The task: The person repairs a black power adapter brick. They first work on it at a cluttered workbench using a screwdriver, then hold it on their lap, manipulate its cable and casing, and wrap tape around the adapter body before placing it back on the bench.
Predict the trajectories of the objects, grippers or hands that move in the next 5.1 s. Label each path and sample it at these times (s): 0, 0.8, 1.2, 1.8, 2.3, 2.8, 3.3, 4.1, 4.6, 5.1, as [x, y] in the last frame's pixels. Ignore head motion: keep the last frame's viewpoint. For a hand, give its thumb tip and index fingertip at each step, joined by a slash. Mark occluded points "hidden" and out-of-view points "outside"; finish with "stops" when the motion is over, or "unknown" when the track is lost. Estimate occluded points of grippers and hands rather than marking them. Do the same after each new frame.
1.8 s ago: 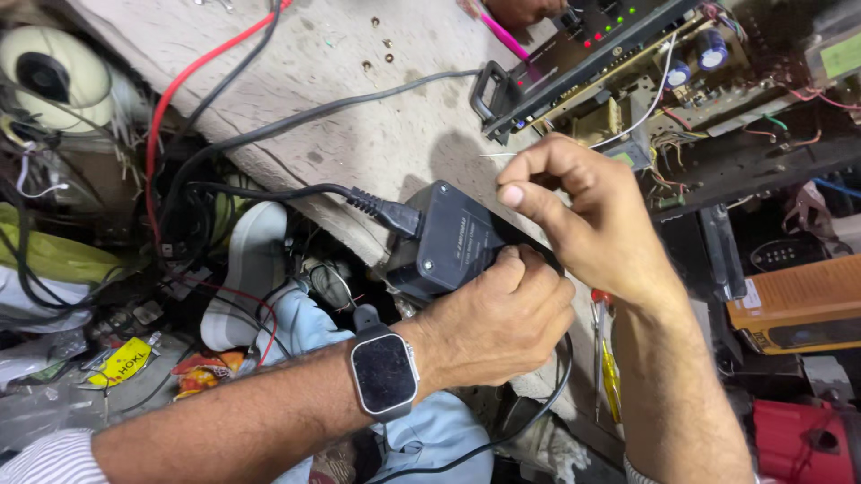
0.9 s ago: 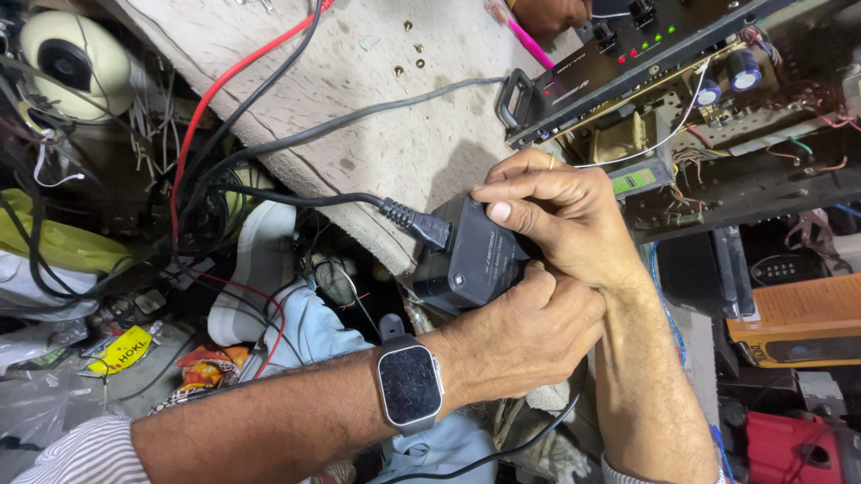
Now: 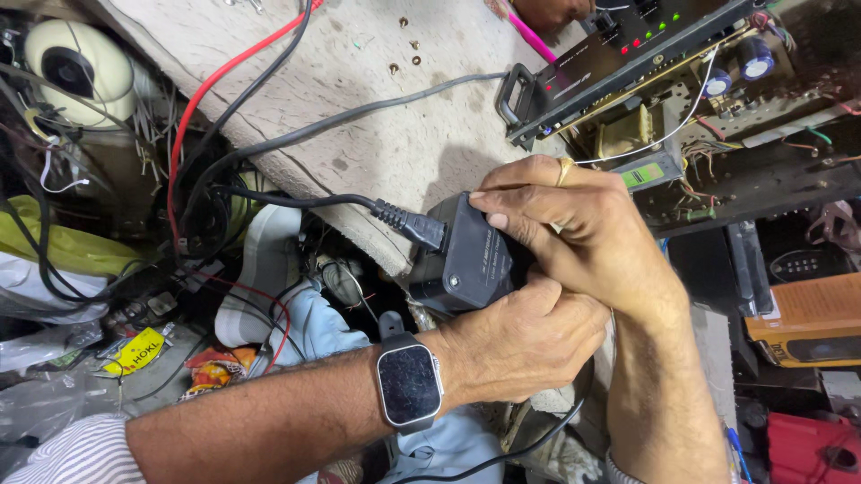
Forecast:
black power adapter brick: [484, 262] [485, 264] [483, 264] [490, 260] [499, 259] [506, 256] [496, 254] [498, 254] [489, 249] [483, 246]
left hand: [569, 347]/[569, 309] [555, 361]/[533, 310] [557, 355]/[534, 314] [557, 374]/[573, 323] [524, 360]/[535, 344] [532, 372]/[567, 331] [536, 347]/[562, 303] [513, 353]/[544, 327] [524, 353]/[555, 321] [522, 348]/[543, 325]
right hand: [494, 224]/[480, 202] [626, 272]/[630, 262] [592, 270]/[597, 255] [584, 281]/[591, 275] [463, 288]/[471, 273] [457, 331]/[442, 284] [456, 326]/[454, 299] [451, 313]/[444, 283] [461, 307]/[479, 268] [449, 293]/[459, 274]

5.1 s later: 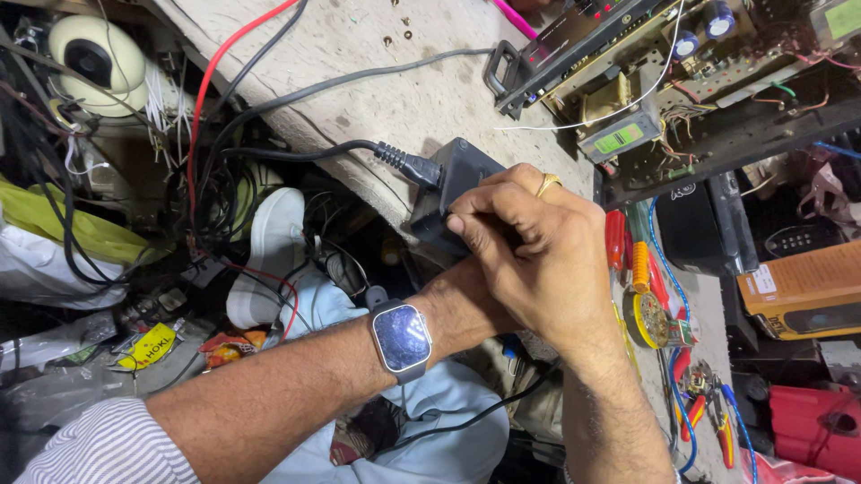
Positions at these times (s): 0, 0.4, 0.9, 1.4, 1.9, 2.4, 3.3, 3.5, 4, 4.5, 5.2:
red-handled screwdriver: [615, 262] [615, 262] [615, 262] [615, 262] [791, 232] [698, 136] [649, 79] [660, 96] [656, 91] [654, 98] [650, 101]
left hand: [524, 302]/[543, 279] [538, 297]/[562, 269] [538, 288]/[550, 255] [538, 283]/[565, 246] [540, 284]/[563, 244] [544, 282]/[554, 251] [544, 278]/[556, 238] stops
right hand: [458, 228]/[466, 208] [488, 201]/[493, 194] [471, 192]/[491, 195] [622, 243]/[635, 236] [793, 208]/[810, 179] [800, 134]/[772, 134] [745, 49]/[703, 39] [777, 61]/[744, 42] [778, 44]/[727, 36] [761, 46]/[713, 40] [746, 60]/[702, 47]

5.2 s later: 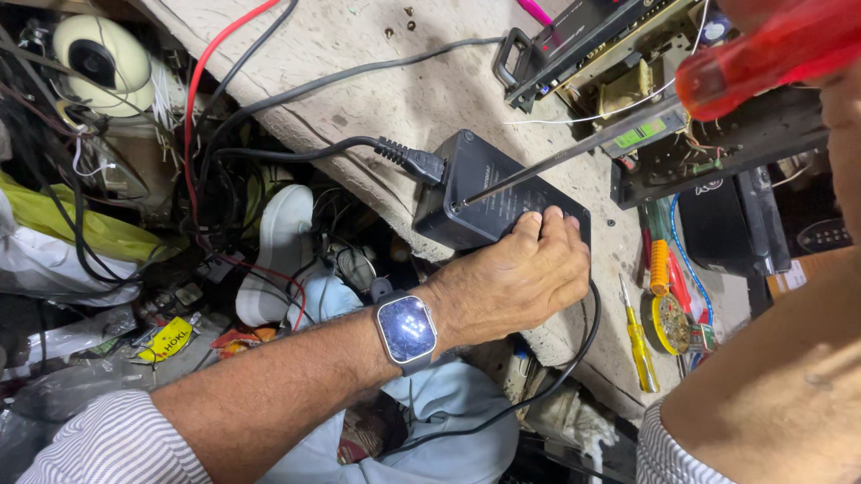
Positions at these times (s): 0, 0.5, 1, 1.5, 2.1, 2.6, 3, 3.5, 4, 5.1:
red-handled screwdriver: [679, 97] [678, 108] outside [605, 270] stops
left hand: [560, 283]/[571, 242] [559, 284]/[574, 240] [555, 288]/[580, 244] [564, 283]/[577, 241] [553, 301]/[566, 276] [531, 300]/[533, 288] [536, 297]/[539, 284] [536, 294]/[534, 284] [530, 297]/[524, 286] [537, 283]/[566, 241]
right hand: [794, 45]/[741, 31] [782, 56]/[728, 39] outside [656, 257]/[660, 258] [502, 210]/[501, 188] [489, 213]/[496, 200] [482, 217]/[484, 202] [489, 232]/[483, 209] [479, 222]/[473, 204] [452, 272]/[460, 206]

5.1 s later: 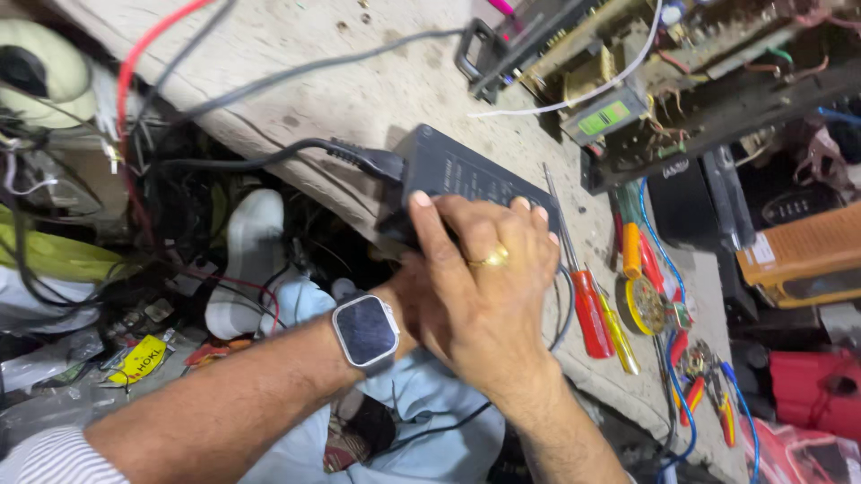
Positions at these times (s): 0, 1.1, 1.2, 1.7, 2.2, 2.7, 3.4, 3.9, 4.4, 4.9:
black power adapter brick: [468, 191] [450, 202] [449, 202] [453, 204] [455, 202] [462, 202] [453, 220] [480, 257] [512, 300] [512, 300]
left hand: [512, 274]/[537, 231] [507, 293]/[481, 200] [508, 293]/[481, 201] [509, 296]/[489, 196] [512, 297]/[491, 194] [519, 286]/[514, 200] [526, 281]/[510, 235] [483, 333]/[477, 325] [435, 471]/[422, 468] [417, 458]/[401, 457]
right hand: [421, 270]/[422, 202] [575, 262]/[581, 247] [582, 261]/[589, 249] [619, 245]/[625, 230] [583, 220]/[591, 210] [633, 219]/[641, 207] [633, 475]/[607, 455] [463, 444]/[472, 434] [518, 304]/[526, 296] [530, 392]/[535, 381]

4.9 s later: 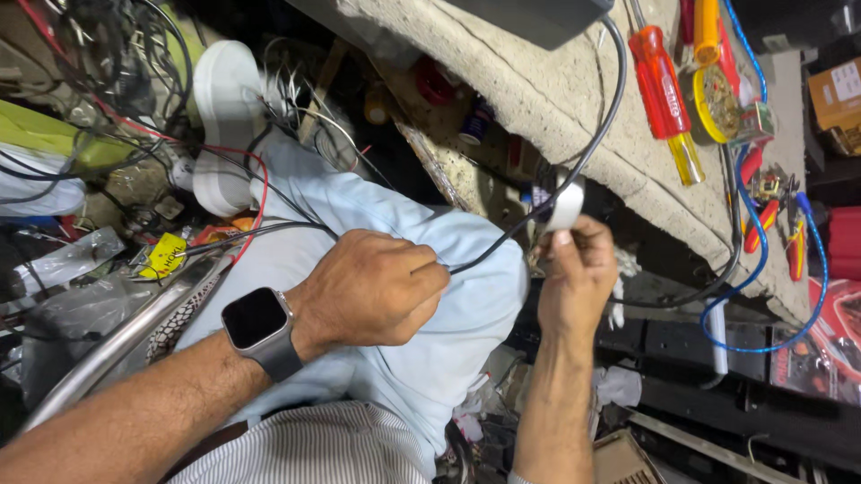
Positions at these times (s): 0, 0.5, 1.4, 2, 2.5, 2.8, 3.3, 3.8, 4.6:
black power adapter brick: [531, 13] [531, 13] [531, 13] [531, 13] [531, 13] [531, 13] [531, 13] outside [282, 349]
roll of clear tape: [560, 204] [495, 304] [492, 288] [490, 277] [489, 272] [489, 269] [488, 273] [477, 289] [466, 346]
left hand: [433, 291]/[415, 291] [503, 364]/[486, 264] [466, 359]/[475, 282] [446, 297]/[464, 262] [437, 285]/[438, 269] [446, 287]/[436, 271] [458, 287]/[450, 257] [513, 21]/outside [350, 339]/[292, 268]
right hand: [562, 230]/[568, 220] [470, 354]/[497, 330] [466, 318]/[473, 295] [450, 307]/[463, 284] [444, 308]/[459, 288] [447, 308]/[459, 288] [464, 307]/[471, 290] [467, 355]/[479, 280] [517, 380]/[481, 333]

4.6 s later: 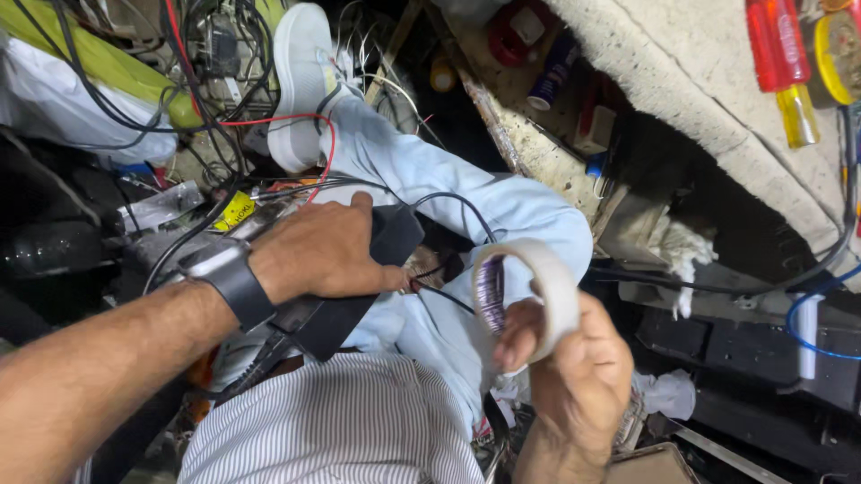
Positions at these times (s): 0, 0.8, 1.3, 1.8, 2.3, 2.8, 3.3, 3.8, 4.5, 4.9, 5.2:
black power adapter brick: [347, 280] [339, 294] [339, 294] [339, 294] [339, 294] [339, 294] [339, 294] [339, 294] [353, 258] [336, 247] [323, 241]
roll of clear tape: [525, 301] [448, 268] [457, 257] [458, 261] [448, 287] [441, 306] [440, 306] [443, 305] [445, 304] [433, 300] [426, 291]
left hand: [407, 285]/[357, 214] [428, 248]/[431, 239] [426, 248]/[435, 235] [429, 240]/[422, 239] [422, 246]/[416, 248] [425, 249]/[403, 249] [422, 249]/[403, 249] [419, 251]/[399, 248] [436, 254]/[406, 243] [417, 270]/[398, 248] [412, 269]/[404, 231]
right hand: [578, 339]/[541, 292] [460, 291]/[452, 262] [447, 290]/[448, 263] [444, 280]/[470, 240] [465, 292]/[470, 271] [457, 289]/[452, 278] [460, 283]/[457, 270] [465, 278]/[460, 270] [465, 277]/[458, 271] [457, 290]/[454, 273] [439, 283]/[436, 308]

